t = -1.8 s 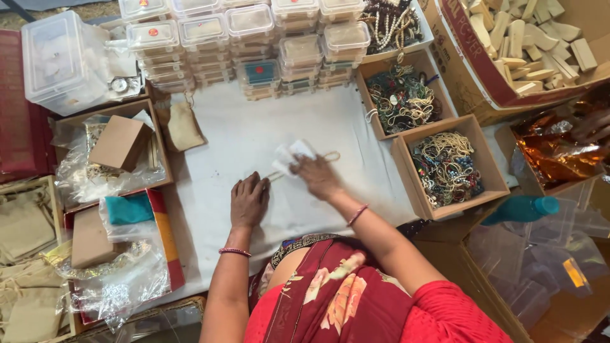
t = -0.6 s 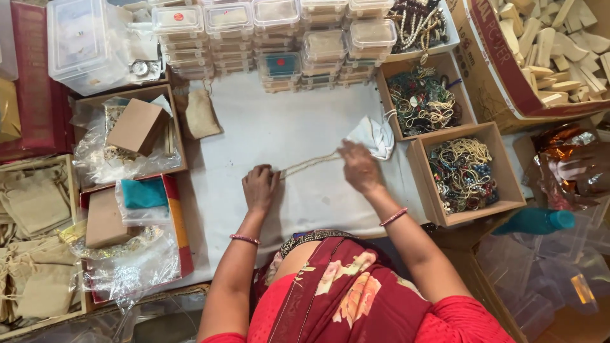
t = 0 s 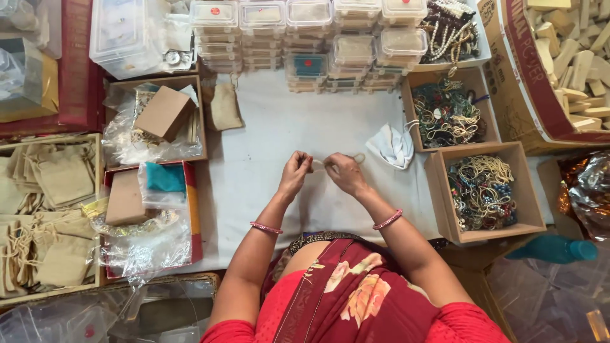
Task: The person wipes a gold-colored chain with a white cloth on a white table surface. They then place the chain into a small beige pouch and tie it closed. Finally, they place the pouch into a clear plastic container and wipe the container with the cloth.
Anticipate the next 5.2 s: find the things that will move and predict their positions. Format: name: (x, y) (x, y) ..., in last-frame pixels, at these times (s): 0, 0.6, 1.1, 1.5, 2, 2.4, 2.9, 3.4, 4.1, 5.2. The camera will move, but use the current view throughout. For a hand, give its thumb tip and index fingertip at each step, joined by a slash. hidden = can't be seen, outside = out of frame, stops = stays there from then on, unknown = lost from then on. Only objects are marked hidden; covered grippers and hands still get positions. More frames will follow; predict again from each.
gold-colored chain: (321, 164) (322, 166) (308, 165) (312, 169) (312, 166) (312, 169) (310, 170) (308, 170) (320, 176) (312, 182)
left hand: (311, 157)/(310, 161) (317, 163)/(314, 168) (302, 145)/(311, 142) (305, 157)/(311, 168) (311, 168)/(308, 157) (306, 159)/(313, 161) (313, 176)/(309, 167) (312, 175)/(307, 173) (314, 186)/(309, 183) (197, 212)/(190, 208)
right hand: (324, 169)/(323, 164) (332, 165)/(331, 155) (310, 179)/(313, 175) (318, 166)/(320, 166) (317, 176)/(316, 175) (318, 172)/(318, 170) (319, 174)/(315, 170) (317, 170)/(313, 168) (328, 162)/(316, 171) (318, 171)/(308, 174)

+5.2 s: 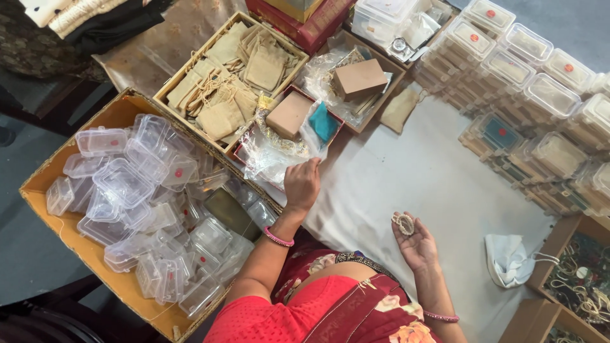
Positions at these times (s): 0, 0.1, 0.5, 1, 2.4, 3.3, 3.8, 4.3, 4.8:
gold-colored chain: (404, 224) (404, 224) (394, 226) (414, 232) (419, 225) hidden hidden (416, 226) (442, 221)
small clear plastic bag: hidden (312, 158) (401, 196) (419, 215) (421, 224) (418, 220) (425, 220) (417, 225) (442, 221)
left hand: (318, 165)/(318, 158) (324, 169)/(325, 166) (399, 200)/(402, 186) (428, 216)/(422, 199) (420, 235)/(431, 214) (417, 231)/(437, 205) (421, 231)/(444, 204) (420, 234)/(438, 191) (391, 219)/(397, 179)
right hand: (419, 220)/(406, 214) (419, 221)/(406, 215) (406, 221)/(396, 215) (422, 229)/(419, 221) (420, 225)/(427, 219) (420, 221)/(422, 217) (421, 226)/(425, 221) (421, 232)/(429, 222) (435, 234)/(474, 227)

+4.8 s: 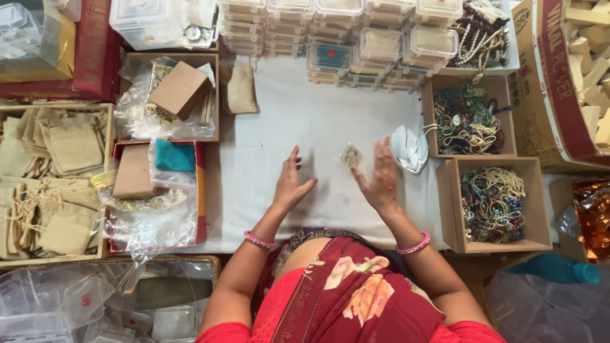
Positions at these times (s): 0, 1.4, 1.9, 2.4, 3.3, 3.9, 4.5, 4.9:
small clear plastic bag: (350, 155) (352, 157) (352, 152) (348, 148) (338, 152) (321, 163) stops
small beige drawstring pouch: hidden hidden (94, 119) (283, 141) (326, 153) (319, 164) stops
left hand: (315, 181)/(294, 146) (136, 129)/(108, 131) (148, 119)/(113, 115) (307, 168)/(302, 159) (310, 156)/(314, 152) (319, 163)/(325, 150) (321, 165)/(327, 155) (320, 168)/(326, 156)
right hand: (353, 169)/(374, 143) (342, 177)/(350, 153) (342, 173)/(350, 149) (338, 170)/(346, 146) (350, 158)/(348, 147) (330, 164)/(330, 160) (331, 167)/(325, 162) (332, 163)/(329, 148)

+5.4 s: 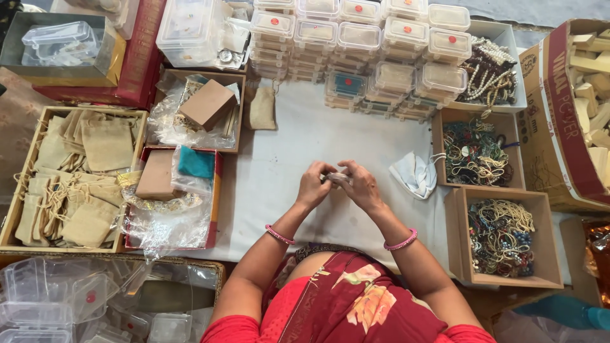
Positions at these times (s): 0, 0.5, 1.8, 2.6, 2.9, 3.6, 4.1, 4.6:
small beige drawstring pouch: (334, 179) (337, 181) (345, 194) (344, 175) stops
left hand: (331, 180)/(338, 173) (331, 176)/(331, 171) (328, 167)/(325, 163) (329, 194)/(327, 185) (328, 189)/(325, 185) (342, 195)/(346, 187) stops
right hand: (339, 181)/(341, 163) (336, 183)/(342, 173) (349, 190)/(350, 187) (364, 192)/(361, 184) (368, 189)/(363, 183) (367, 187)/(361, 179) (368, 189)/(368, 186) (371, 190)/(370, 188)

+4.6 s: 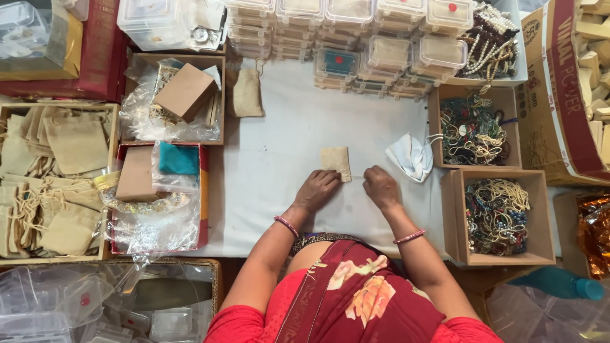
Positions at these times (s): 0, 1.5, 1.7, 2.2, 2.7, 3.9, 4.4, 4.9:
white cloth: (411, 157) (411, 157) (411, 157) (411, 157) (411, 157) (416, 148) (382, 175) (340, 159)
small beige drawstring pouch: (335, 163) (337, 161) (336, 162) (339, 169) (344, 172) (370, 149) stops
left hand: (335, 185)/(338, 179) (333, 182)/(338, 174) (334, 179)/(335, 171) (338, 172)/(337, 168) (336, 179)/(339, 157) (312, 190)/(312, 186) (249, 176)/(242, 164) (149, 291)/(115, 302)
right hand: (366, 180)/(364, 177) (340, 186)/(339, 174) (341, 179)/(338, 173) (342, 171)/(344, 168) (343, 179)/(349, 167) (396, 159)/(405, 143) (388, 193)/(384, 182) (329, 181)/(328, 166)

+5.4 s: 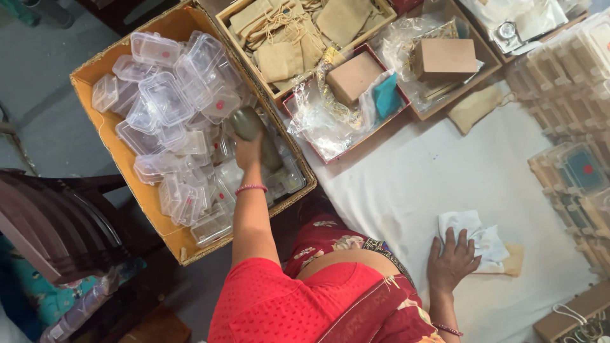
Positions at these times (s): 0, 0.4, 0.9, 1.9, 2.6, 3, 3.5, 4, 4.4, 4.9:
white cloth: (474, 238) (473, 243) (474, 244) (485, 252) (454, 218) (460, 240) (448, 228) (454, 230) (463, 246) (477, 248)
clear plastic container: hidden hidden (232, 135) (433, 223) (431, 229) (434, 228) (432, 226) (441, 232) (437, 235) (440, 228)
dark olive case: (255, 136) (272, 127) stops
left hand: (264, 134)/(230, 130) (282, 164)/(281, 159) (265, 156)/(251, 146) (411, 223)/(451, 197) (409, 226)/(432, 202) (416, 234)/(442, 205) (411, 237)/(443, 200) (410, 228)/(449, 205) (414, 234)/(446, 207) (415, 233)/(446, 202)
right hand: (436, 240)/(451, 232) (437, 242)/(451, 232) (435, 242)/(449, 233) (458, 263)/(468, 256) (426, 230)/(429, 215) (444, 250)/(446, 238) (431, 233)/(436, 221) (427, 233)/(433, 221) (445, 251)/(445, 244) (451, 249)/(455, 234)

